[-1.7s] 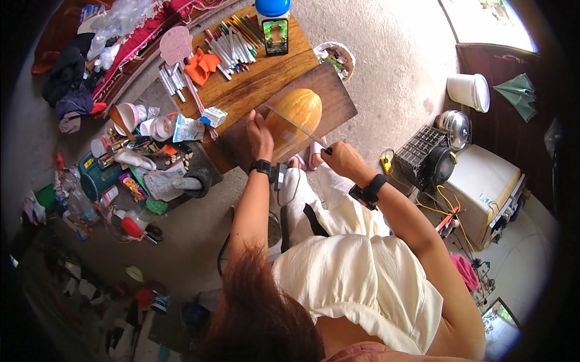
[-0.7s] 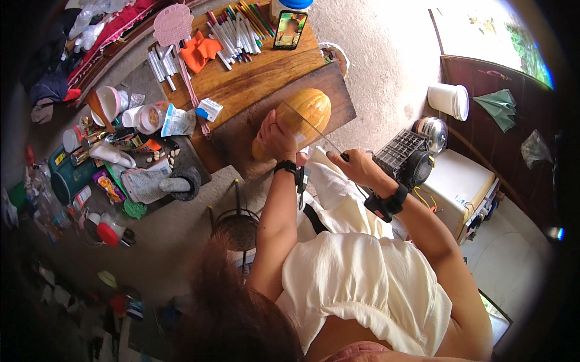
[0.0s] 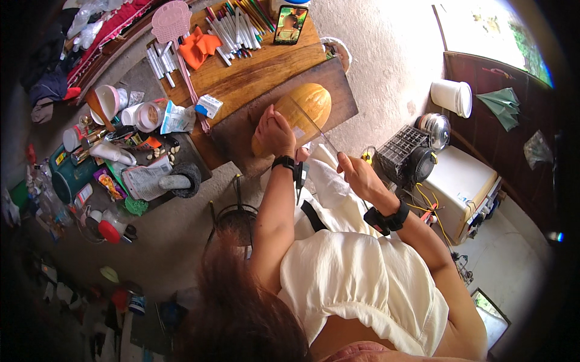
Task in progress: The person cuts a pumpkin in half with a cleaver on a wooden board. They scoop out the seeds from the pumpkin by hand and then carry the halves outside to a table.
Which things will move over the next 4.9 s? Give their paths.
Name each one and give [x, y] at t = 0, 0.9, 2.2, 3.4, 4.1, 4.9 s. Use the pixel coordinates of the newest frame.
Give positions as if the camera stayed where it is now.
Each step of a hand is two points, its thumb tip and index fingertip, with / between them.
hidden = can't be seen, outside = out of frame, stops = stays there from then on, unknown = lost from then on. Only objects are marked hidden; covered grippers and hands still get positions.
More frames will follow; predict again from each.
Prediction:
steel cleaver with black handle: [316, 128] [307, 122] [305, 115] [297, 110] [292, 100] [308, 125]
left hand: [277, 113]/[272, 106] [277, 112]/[273, 106] [274, 110]/[272, 105] [293, 122]/[280, 112] [280, 113]/[275, 108] [273, 112]/[269, 109]
right hand: [340, 154]/[341, 173] [328, 144]/[340, 167] [331, 143]/[338, 147] [308, 141]/[316, 145] [307, 131]/[315, 136] [329, 153]/[342, 156]

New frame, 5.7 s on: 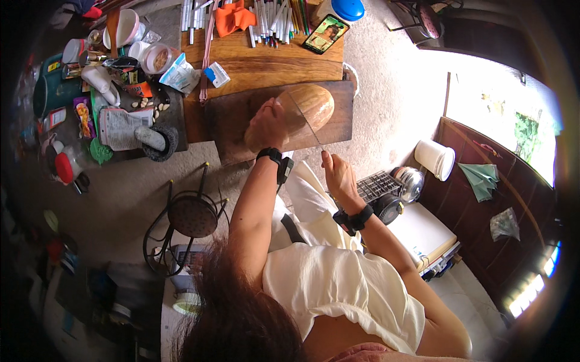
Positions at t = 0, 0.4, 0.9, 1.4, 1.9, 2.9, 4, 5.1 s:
steel cleaver with black handle: [309, 126] [310, 130] [303, 126] [297, 117] [302, 117] [306, 120] [303, 121] [310, 125]
pumpkin (long neck half): [288, 117] [288, 116] [294, 115] [291, 112] [293, 117] [308, 122] stops
left hand: [276, 104]/[273, 102] [275, 104]/[273, 101] [274, 105]/[270, 104] [273, 101]/[270, 100] [271, 98]/[264, 90] [291, 58]/[286, 64] [285, 65]/[278, 76] [295, 82]/[291, 81]
right hand: [324, 153]/[327, 168] [320, 154]/[325, 168] [316, 155]/[324, 168] [311, 145]/[320, 157] [315, 145]/[322, 161] [331, 145]/[330, 150] [325, 138]/[326, 142] [327, 140]/[326, 138]

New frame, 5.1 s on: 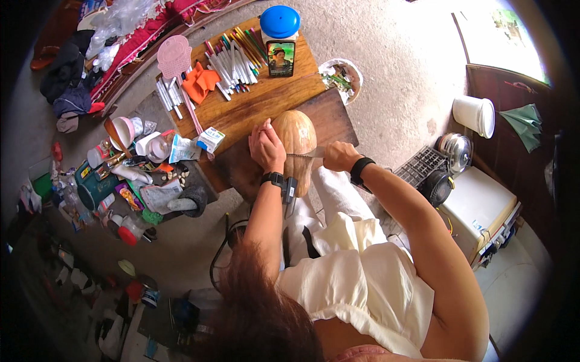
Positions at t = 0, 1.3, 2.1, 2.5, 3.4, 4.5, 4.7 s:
steel cleaver with black handle: [302, 154] [296, 160] [304, 163] [310, 163] [295, 160] [297, 161] [291, 155]
pumpkin (long neck half): [295, 156] [295, 156] [285, 158] [289, 157] [278, 155] stops
left hand: [269, 124]/[269, 120] [248, 129]/[258, 128] [301, 151]/[291, 134] [307, 154]/[298, 137] [292, 148]/[292, 133] [300, 153]/[299, 134] [277, 142]/[263, 127]
right hand: [325, 161]/[326, 157] [323, 154]/[325, 155] [313, 170]/[318, 171] [316, 170]/[319, 171] [302, 173]/[310, 174] [304, 173]/[309, 173] [309, 174]/[312, 174]

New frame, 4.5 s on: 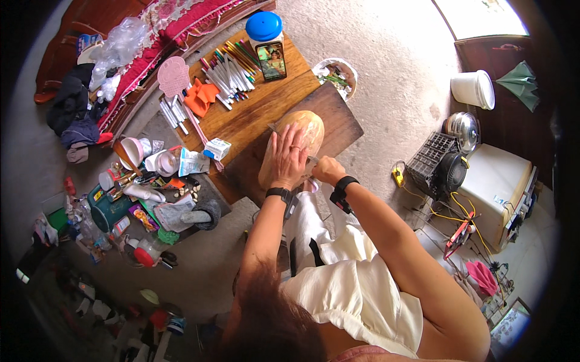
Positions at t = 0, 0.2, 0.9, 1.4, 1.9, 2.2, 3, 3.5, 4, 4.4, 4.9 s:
steel cleaver with black handle: [306, 159] [299, 154] [301, 156] [300, 157] [296, 154] [299, 153] [299, 155] [298, 158] [296, 151] [298, 148] [302, 148]
pumpkin (long neck half): [286, 154] [290, 156] [290, 156] [290, 156] [290, 156] [290, 156] [287, 157] [281, 158] [273, 163] stops
left hand: [306, 147]/[302, 129] [282, 140]/[266, 128] [275, 133]/[275, 138] [274, 130]/[271, 133] [267, 129]/[263, 130] [274, 129]/[272, 133] [281, 133]/[276, 139] [296, 152]/[277, 134] [300, 154]/[283, 135] [270, 171]/[241, 168] [275, 171]/[250, 170]

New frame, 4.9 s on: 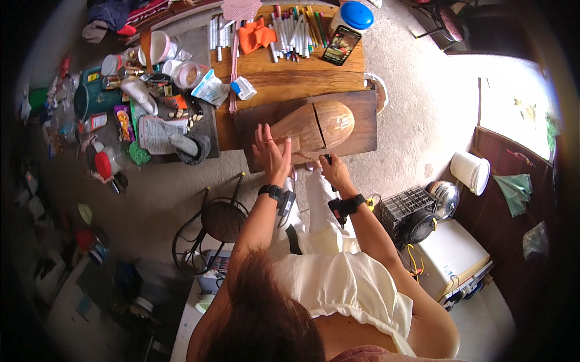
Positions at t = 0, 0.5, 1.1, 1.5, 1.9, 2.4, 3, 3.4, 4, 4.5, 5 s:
steel cleaver with black handle: [321, 132] [321, 138] [325, 143] [319, 143] [318, 141] [330, 132] [337, 142] [347, 163] [376, 150] [366, 129] [367, 130]
pumpkin (long neck half): [295, 132] [294, 128] [298, 126] [300, 125] [302, 126] [302, 132] [305, 134] [304, 137] [305, 137] [305, 138] [310, 133]
left hand: [289, 138]/[265, 125] [331, 127]/[335, 111] [330, 125]/[336, 111] [334, 127]/[337, 113] [331, 126]/[331, 103] [326, 132]/[335, 110] [323, 138]/[339, 110] [325, 144]/[343, 117] [326, 146]/[344, 124] [326, 145]/[342, 122] [323, 136]/[304, 101]
right hand: [320, 156]/[324, 163] [316, 152]/[321, 160] [319, 163]/[320, 170] [317, 158]/[320, 162] [319, 158]/[321, 163] [325, 156]/[328, 163] [333, 161]/[334, 164] [355, 193]/[360, 195] [368, 178]/[375, 181] [355, 165]/[360, 156] [346, 168]/[348, 165]

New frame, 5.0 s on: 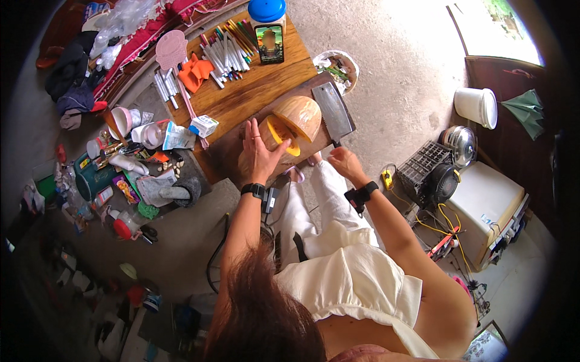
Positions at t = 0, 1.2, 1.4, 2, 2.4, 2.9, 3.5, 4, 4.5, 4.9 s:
pumpkin (long neck half): [271, 144] [267, 146] [262, 151] [260, 155] [259, 155] [258, 156] [260, 154] [260, 154] [260, 155] [264, 143]
left hand: [287, 141]/[253, 117] [258, 157]/[243, 135] [252, 165]/[238, 141] [251, 171]/[237, 146] [251, 172]/[236, 146] [250, 172]/[235, 147] [250, 171]/[236, 146] [251, 172]/[236, 147] [251, 172]/[236, 147] [258, 154]/[242, 135]
right hand: [329, 160]/[332, 154] [287, 164]/[283, 157] [290, 156]/[291, 145] [282, 150]/[281, 143] [269, 146]/[273, 139] [267, 143]/[268, 139] [274, 144]/[274, 141] [277, 148]/[275, 143] [292, 146]/[290, 139] [312, 134]/[324, 103]

